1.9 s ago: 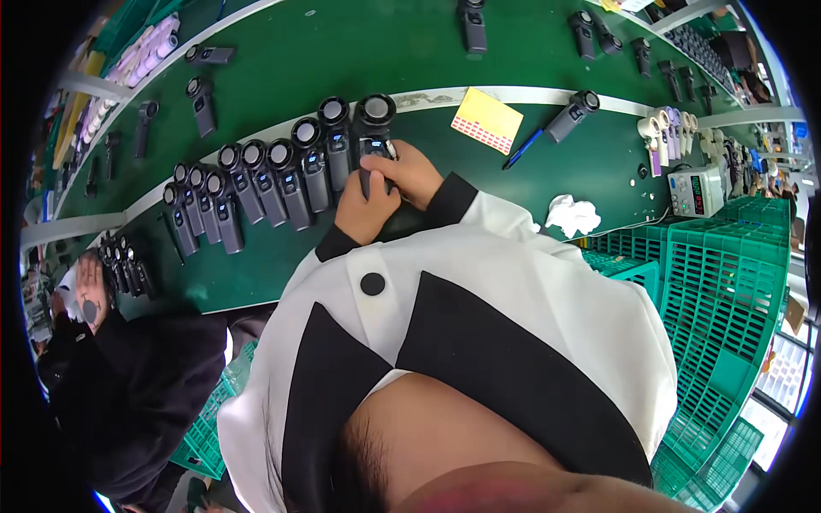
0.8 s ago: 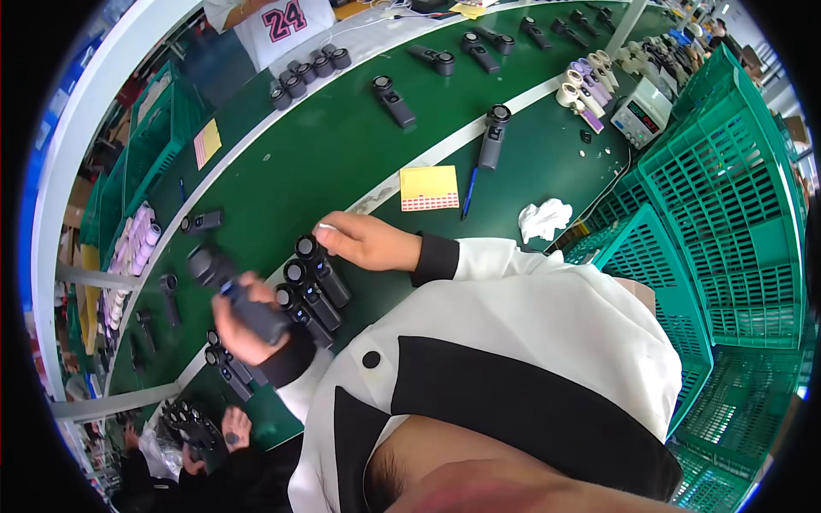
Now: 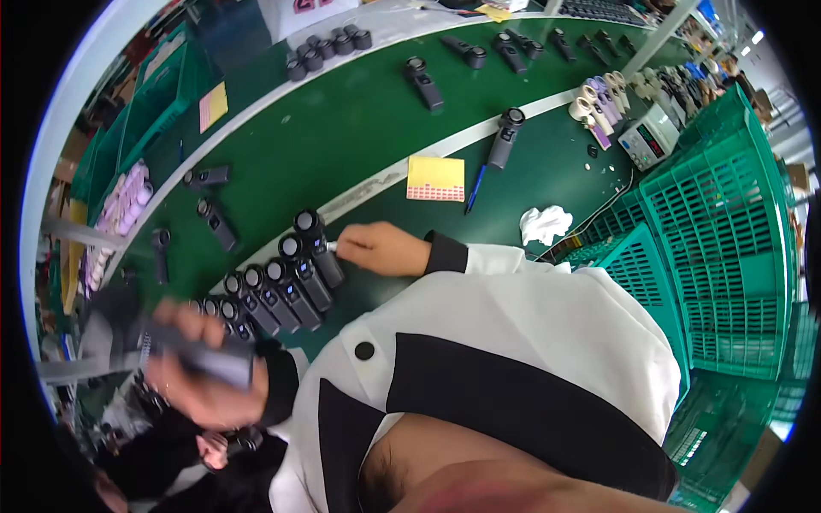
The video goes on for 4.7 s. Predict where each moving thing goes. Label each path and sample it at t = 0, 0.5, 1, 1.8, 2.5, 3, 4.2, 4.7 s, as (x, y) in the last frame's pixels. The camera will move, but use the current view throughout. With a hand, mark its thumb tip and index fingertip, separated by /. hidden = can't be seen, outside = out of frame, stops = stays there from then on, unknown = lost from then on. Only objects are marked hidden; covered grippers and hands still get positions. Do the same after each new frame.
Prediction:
dark grey handheld fan: (167, 344) (307, 268) (296, 256) (223, 249) (452, 125) (488, 61) stops
dark grey handheld fan: (319, 249) (319, 249) (319, 249) (319, 249) (319, 249) (319, 249) (359, 225) (350, 206)
white USB charging cable: (332, 246) (347, 265) (339, 251) hidden hidden hidden (381, 169) (372, 154)
left hand: (160, 363)/(157, 317) (322, 277)/(321, 236) (330, 273)/(300, 239) (192, 283)/(197, 249) (384, 174)/(386, 173) (341, 205)/(337, 206) (373, 264)/(347, 246) (372, 244)/(355, 227)
right hand: (340, 251)/(345, 251) (356, 263)/(362, 275) (339, 251)/(350, 268) (361, 253)/(364, 257) (374, 271)/(377, 270) (386, 252)/(388, 254) (379, 180)/(367, 169) (365, 169)/(355, 155)

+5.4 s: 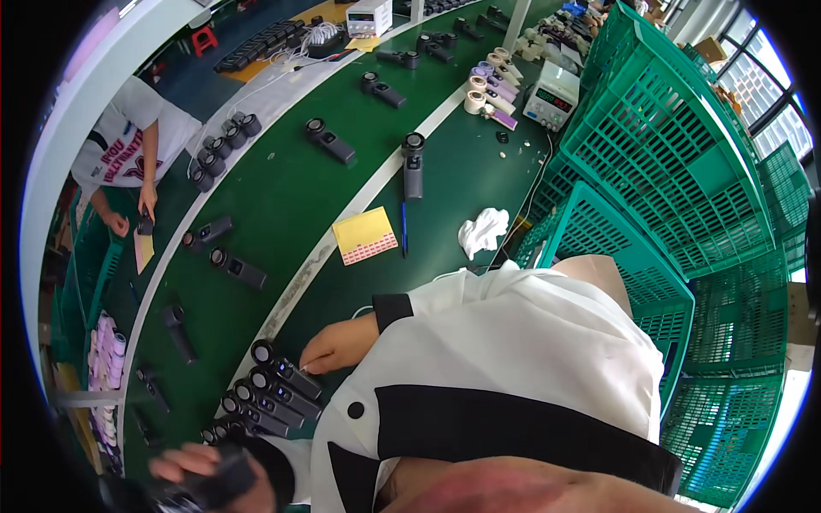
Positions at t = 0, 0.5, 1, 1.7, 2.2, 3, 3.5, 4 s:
dark grey handheld fan: (186, 490) (253, 367) (289, 342) (268, 329) (238, 381) outside (316, 176) (324, 147)
dark grey handheld fan: (286, 368) (286, 368) (286, 368) (286, 368) (286, 368) (286, 368) (286, 368) (266, 343)
white USB charging cable: (304, 369) (286, 337) (310, 338) (297, 335) (308, 335) (343, 322) (364, 314) (340, 315)
left hand: outside/(180, 492) (256, 370)/(251, 356) (291, 369)/(282, 351) (292, 360)/(268, 352) (299, 355)/(264, 324) unknown
right hand: (311, 372)/(308, 373) (294, 340)/(302, 343) (317, 347)/(328, 358) (306, 339)/(321, 343) (310, 337)/(320, 338) (307, 328)/(314, 330) (372, 308)/(373, 313) (348, 316)/(350, 318)

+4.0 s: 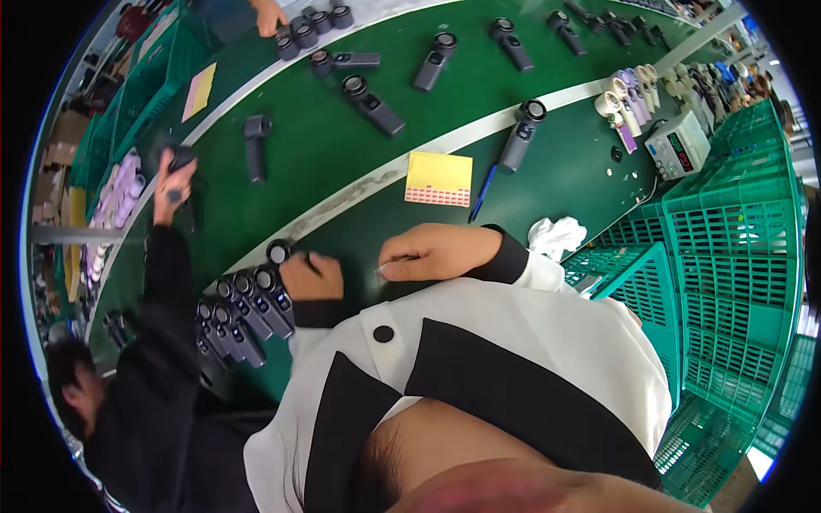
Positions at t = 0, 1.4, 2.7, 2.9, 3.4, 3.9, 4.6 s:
dark grey handheld fan: (286, 260) (337, 303) (254, 382) (255, 403) (264, 412) (269, 399) (264, 341)
white USB charging cable: (381, 269) (362, 193) (298, 279) (315, 316) (331, 322) (331, 307) (345, 218)
left hand: (314, 257)/(306, 258) (363, 280)/(361, 266) (256, 298)/(292, 277) (262, 313)/(283, 270) (296, 325)/(290, 273) (309, 318)/(275, 274) (264, 310)/(277, 268)
right hand: (390, 277)/(390, 275) (351, 217)/(343, 184) (312, 285)/(315, 291) (326, 321)/(339, 325) (341, 330)/(351, 330) (331, 313)/(351, 315) (346, 283)/(348, 291)

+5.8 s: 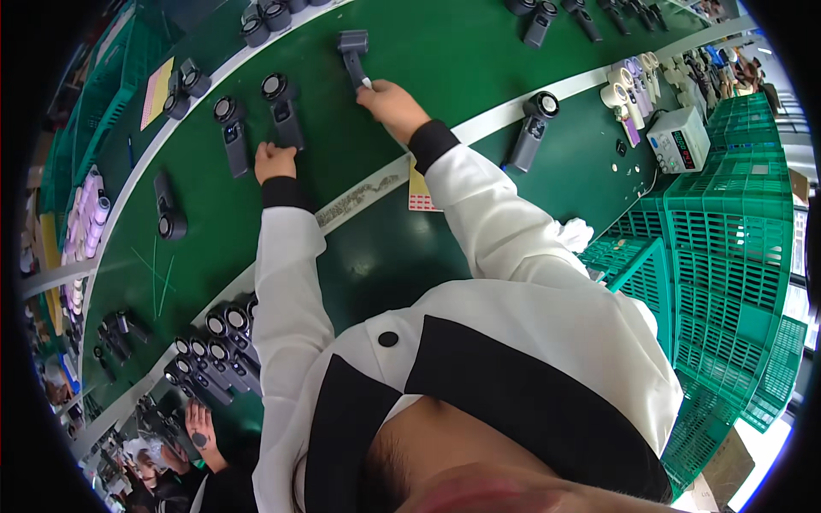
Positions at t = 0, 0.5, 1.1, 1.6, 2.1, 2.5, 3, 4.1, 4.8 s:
dark grey handheld fan: (282, 112) (331, 118) (331, 118) (331, 118) (331, 118) (331, 118) hidden hidden hidden
dark grey handheld fan: (354, 60) (340, 82) (233, 242) (294, 357) (374, 487) outside outside (329, 447) (332, 433)
white USB charging cable: (367, 83) (401, 140) (384, 217) (407, 294) (421, 335) (416, 343) (364, 418) (366, 352) (354, 353)
left hand: (286, 148)/(273, 140) (308, 172)/(305, 163) (220, 233)/(215, 197) (284, 335)/(258, 287) (356, 405)/(313, 366) (372, 431)/(331, 398) (370, 441)/(362, 408) (348, 411)/(319, 377) (347, 409)/(325, 383)
right hand: (359, 98)/(359, 99) (371, 107)/(369, 102) (399, 220)/(326, 235) (423, 287)/(354, 335) (441, 345)/(393, 353) (427, 357)/(379, 350) (385, 445)/(338, 402) (384, 342)/(332, 363) (370, 360)/(350, 355)

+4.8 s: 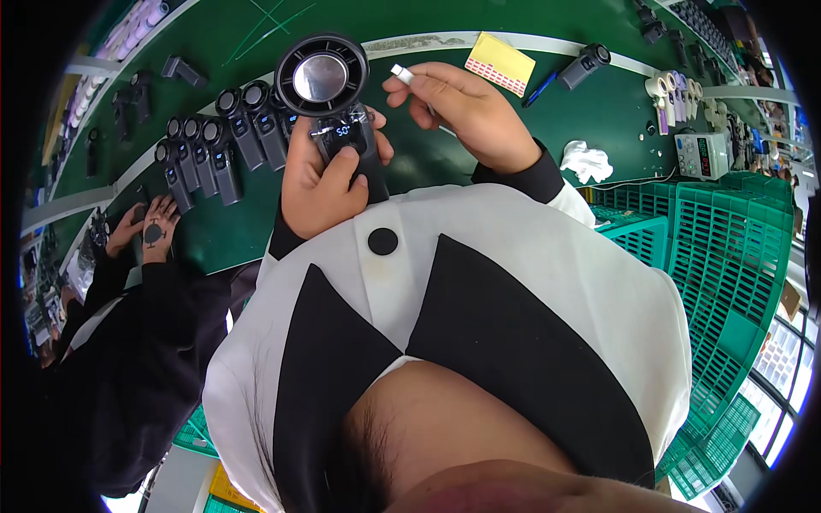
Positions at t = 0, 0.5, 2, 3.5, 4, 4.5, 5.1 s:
dark grey handheld fan: (339, 124) (342, 125) (351, 97) stops
dark grey handheld fan: (283, 112) (283, 112) (299, 121) (206, 405) (325, 112) (326, 113) (331, 122)
white USB charging cable: (403, 74) (406, 85) (413, 59) (410, 65) (429, 74) stops
left hand: (353, 150)/(350, 102) (357, 150)/(355, 107) (337, 154)/(314, 138) (209, 502)/(132, 478) (357, 141)/(326, 64) (356, 152)/(356, 69) (366, 159)/(357, 76)
right hand: (419, 81)/(392, 86) (423, 92)/(396, 98) (419, 67)/(402, 80) (426, 77)/(407, 84) (439, 84)/(423, 97) stops

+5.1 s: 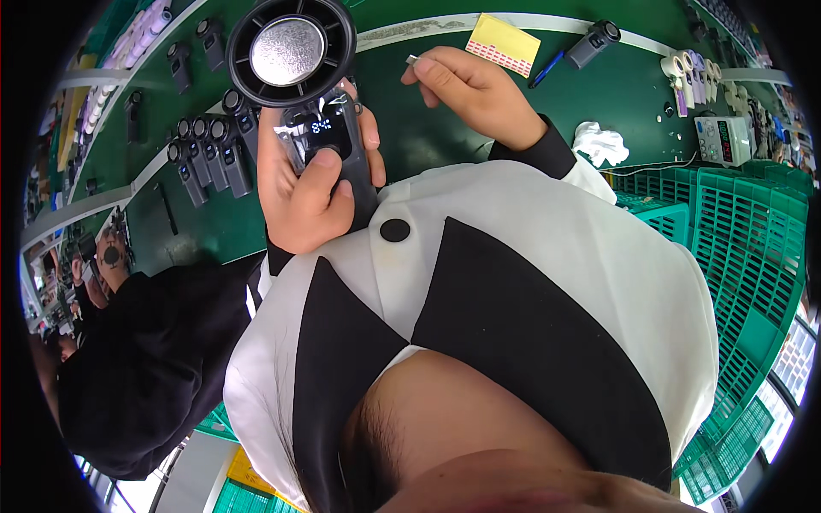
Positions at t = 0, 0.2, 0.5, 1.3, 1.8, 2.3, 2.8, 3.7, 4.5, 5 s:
dark grey handheld fan: (312, 115) (309, 123) (313, 119) (329, 119) (347, 121) (357, 90) (297, 93) (157, 135) (344, 71) (344, 76)
white USB charging cable: (413, 60) (411, 63) (412, 61) (422, 7) (418, 3) outside outside (387, 59) (386, 80) (379, 81)
left hand: (334, 150)/(323, 70) (332, 157)/(320, 75) (335, 152)/(321, 70) (342, 158)/(339, 77) (356, 172)/(361, 103) (374, 167)/(357, 152) (258, 143)/(324, 97) (167, 178)/(186, 113) (342, 103)/(329, 46) (360, 99)/(351, 54)
right hand: (423, 69)/(410, 82) (421, 72)/(408, 85) (421, 73)/(408, 85) (430, 20)/(400, 32) (413, 27)/outside (420, 8)/(408, 5) (425, 12)/(387, 10) (401, 68)/(395, 77) (389, 91)/(405, 105) (386, 91)/(392, 107)

